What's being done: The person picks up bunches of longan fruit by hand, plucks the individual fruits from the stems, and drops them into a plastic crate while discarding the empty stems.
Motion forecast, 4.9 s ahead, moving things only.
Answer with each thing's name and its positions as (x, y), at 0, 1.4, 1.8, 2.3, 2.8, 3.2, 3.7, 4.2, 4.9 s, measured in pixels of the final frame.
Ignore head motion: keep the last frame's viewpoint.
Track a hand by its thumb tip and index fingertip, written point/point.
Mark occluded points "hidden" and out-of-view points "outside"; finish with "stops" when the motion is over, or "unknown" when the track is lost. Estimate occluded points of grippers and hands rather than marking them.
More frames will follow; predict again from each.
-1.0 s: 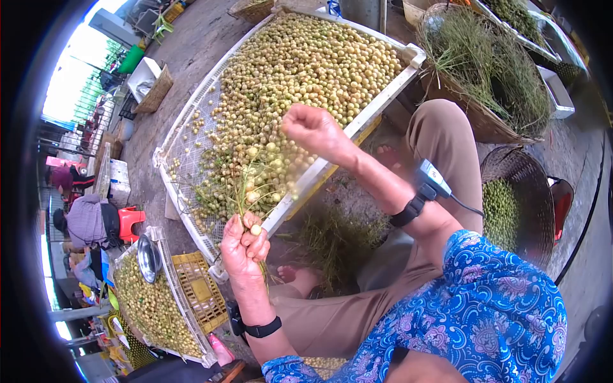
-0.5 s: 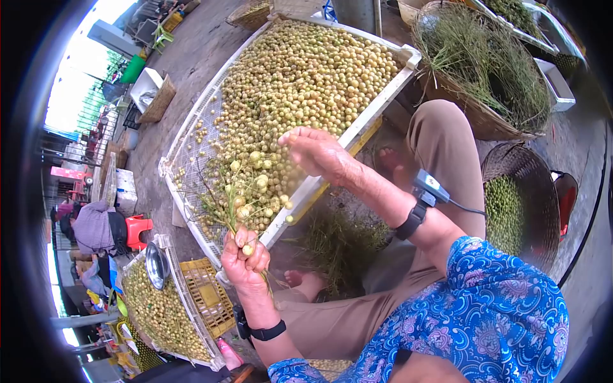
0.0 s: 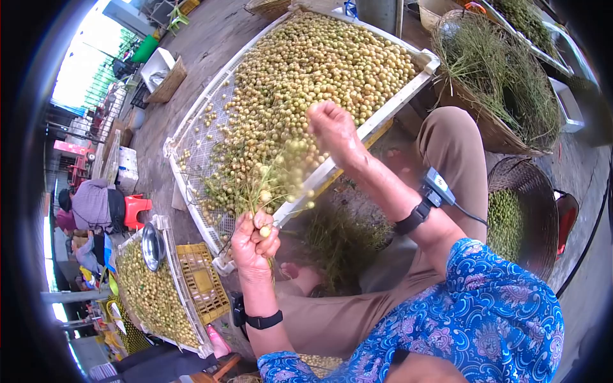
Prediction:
bunch of longans on green stems: (265, 190) (249, 184) (253, 181) (272, 181) (285, 171) (284, 161) (269, 137) (268, 137) (253, 144)
left hand: (245, 214)/(254, 226) (238, 205)/(247, 213) (244, 200)/(254, 211) (256, 201)/(267, 214) (268, 190)/(281, 206) (261, 174)/(272, 190) (262, 152)/(267, 150) (259, 154)/(268, 159) (241, 160)/(249, 161)
right hand: (311, 110)/(313, 118) (500, 123)/(494, 121) (515, 169)/(517, 157) (337, 188)/(329, 190) (515, 161)/(518, 143) (296, 116)/(278, 136) (265, 108)/(258, 113) (268, 94)/(271, 98) (257, 97)/(260, 97)

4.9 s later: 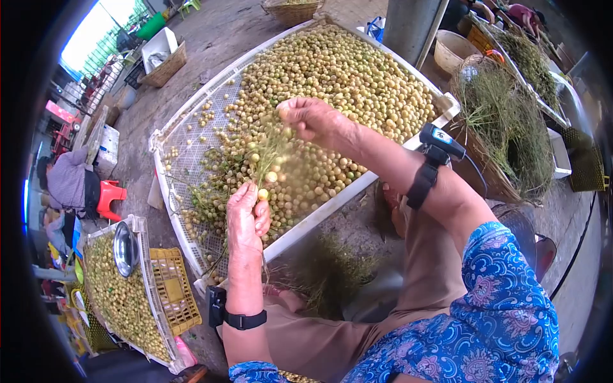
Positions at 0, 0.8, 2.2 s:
bunch of longans on green stems: (268, 168) (273, 171) (283, 184)
left hand: (252, 184)/(261, 187) (254, 188)/(263, 189) (265, 199)/(272, 202)
right hand: (281, 112)/(284, 112) (288, 112)/(292, 118) (297, 119)/(271, 137)

